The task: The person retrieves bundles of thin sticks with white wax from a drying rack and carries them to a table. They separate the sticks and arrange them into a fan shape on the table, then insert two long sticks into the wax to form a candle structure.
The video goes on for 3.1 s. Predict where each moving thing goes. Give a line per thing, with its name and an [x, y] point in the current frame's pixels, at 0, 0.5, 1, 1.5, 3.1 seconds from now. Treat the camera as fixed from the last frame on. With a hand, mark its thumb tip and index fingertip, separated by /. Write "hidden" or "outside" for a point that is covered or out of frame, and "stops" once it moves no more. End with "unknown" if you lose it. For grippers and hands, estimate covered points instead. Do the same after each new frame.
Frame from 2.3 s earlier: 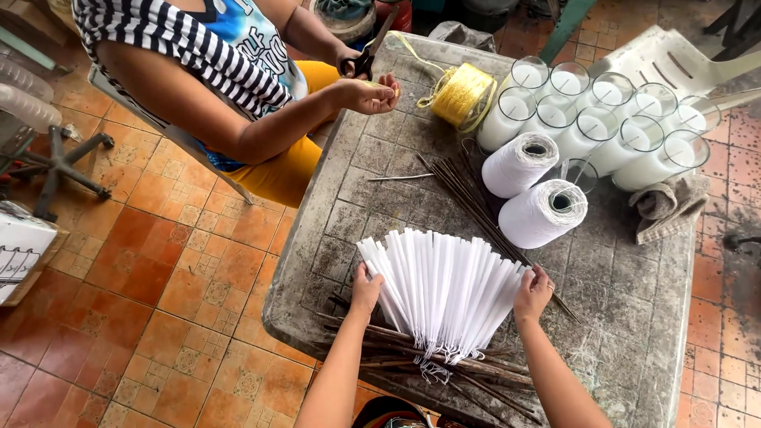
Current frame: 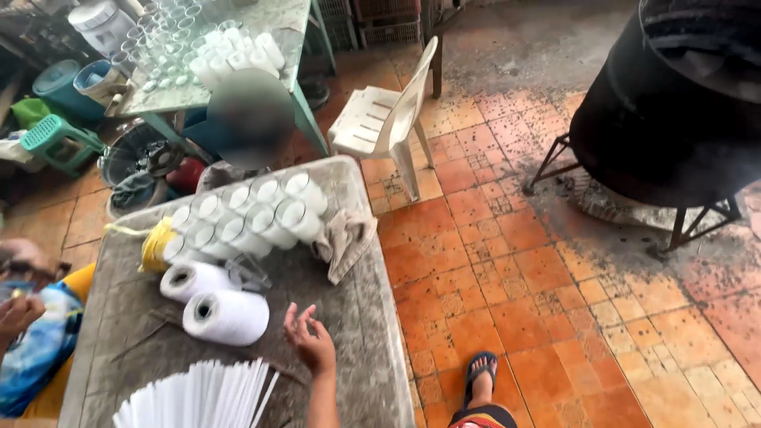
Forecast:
left hand: [309, 319]/[315, 308] [464, 108]/[474, 96] outside outside outside

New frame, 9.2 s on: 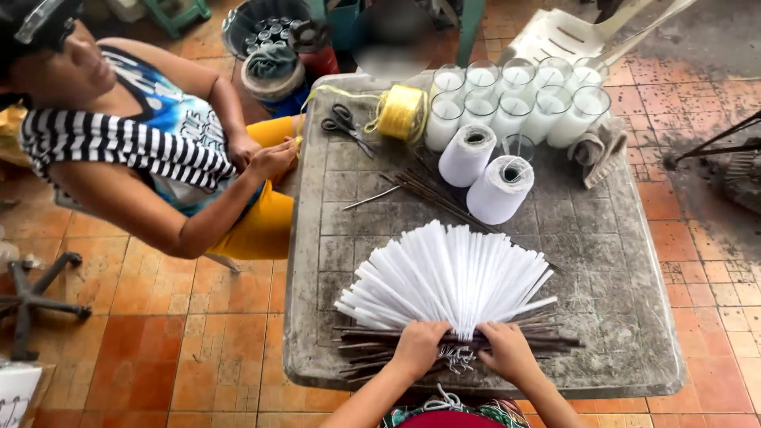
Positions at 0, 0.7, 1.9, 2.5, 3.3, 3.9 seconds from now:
left hand: [437, 343]/[448, 329] [442, 365]/[453, 351] [446, 352]/[444, 340] [445, 336]/[442, 331] [441, 338]/[425, 318] [383, 261]/[361, 267]
right hand: [478, 351]/[476, 334] [515, 255]/[547, 264] [481, 206]/[529, 188] [469, 228]/[476, 231] [465, 214]/[469, 222] [475, 240]/[477, 240]

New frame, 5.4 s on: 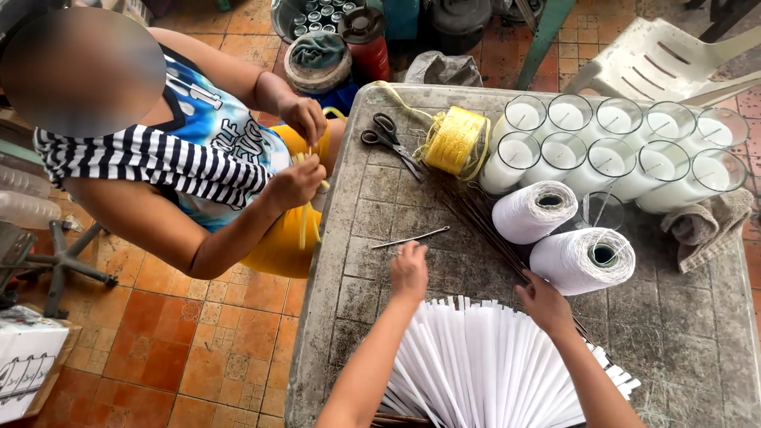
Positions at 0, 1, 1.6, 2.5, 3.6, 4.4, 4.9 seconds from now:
fan-shaped pile of white candles on sticks: [487, 369] [490, 386] [483, 381] [503, 382] [503, 406] outside outside
thick dark stick with white candles: hidden hidden hidden hidden hidden outside [525, 381]
thin brown wooden stick: hidden hidden hidden hidden [616, 378] [589, 413] [523, 421]
left hand: [421, 253]/[424, 248] [423, 381]/[414, 394] outside outside/[371, 405] outside outside outside
right hand: [519, 287]/[525, 273] outside outside outside outside outside outside

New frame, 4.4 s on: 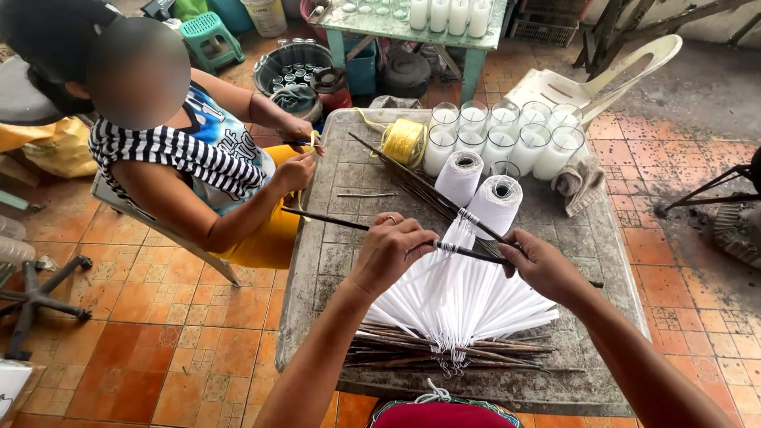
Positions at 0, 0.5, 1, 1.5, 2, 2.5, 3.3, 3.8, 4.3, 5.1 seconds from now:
thick dark stick with white candles: [410, 238] [414, 172] [413, 237] [405, 259] [403, 263] [398, 274] [379, 274] [396, 273] [409, 273] [479, 272]
thin brown wooden stick: [458, 209] [425, 222] [519, 208] [569, 198] [552, 210] [546, 212] [521, 232] [533, 255] [549, 261] [527, 238]
left hand: [434, 248]/[435, 239] [460, 247]/[458, 243] [391, 275]/[399, 273] [372, 275]/[374, 265] [376, 280]/[382, 262] [382, 289]/[375, 283] [371, 282]/[352, 283] [388, 278]/[369, 279] [408, 277]/[385, 274] [436, 291]/[426, 287]
right hand: [505, 246]/[501, 255] [476, 255]/[471, 257] [567, 235]/[564, 222] [626, 219]/[630, 204] [604, 222]/[606, 210] [594, 225]/[597, 215] [577, 235]/[574, 226] [588, 259]/[582, 248] [600, 268]/[593, 256] [579, 268]/[575, 264]

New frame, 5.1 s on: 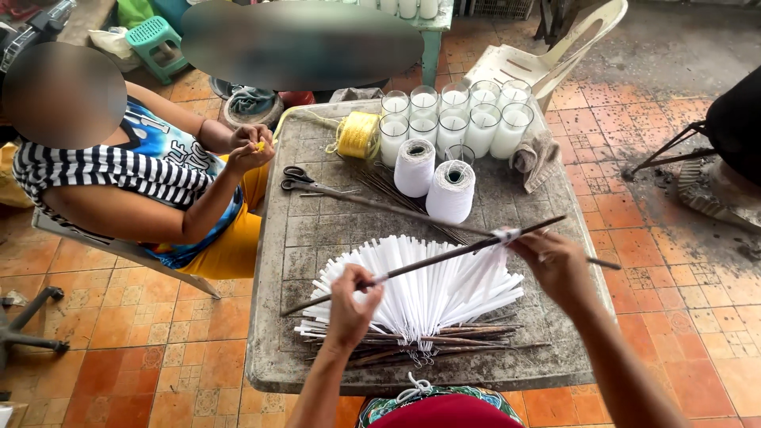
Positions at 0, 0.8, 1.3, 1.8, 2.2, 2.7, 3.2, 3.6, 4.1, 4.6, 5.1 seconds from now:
thick dark stick with white candles: [422, 264] [516, 241] [522, 219] [489, 217] [485, 208] [462, 226] [423, 260] [403, 297] [362, 278] stops
thin brown wooden stick: [458, 226] [475, 270] [574, 280] [594, 263] [579, 235] [545, 273] stops
tapered wooden stick with white candles: hidden hidden hidden hidden hidden hidden [423, 263] [473, 214] [511, 229] [507, 242] [505, 248]
left hand: [381, 288]/[371, 285] [465, 310]/[467, 307] [480, 288]/[481, 290] [468, 281]/[471, 277] [466, 273]/[470, 271] [427, 294]/[431, 295] [355, 328]/[345, 327] [344, 321]/[348, 303] [339, 293]/[322, 288] [342, 290]/[322, 285] [348, 287]/[326, 283]
right hand: [513, 250]/[510, 246] [521, 307]/[520, 290] [584, 322]/[584, 308] [568, 304]/[573, 294] [552, 305]/[561, 302] [440, 352]/[443, 334] [441, 280]/[439, 277] [502, 215]/[502, 205] [551, 233]/[552, 226] [552, 249]/[559, 237] [547, 252]/[551, 240]

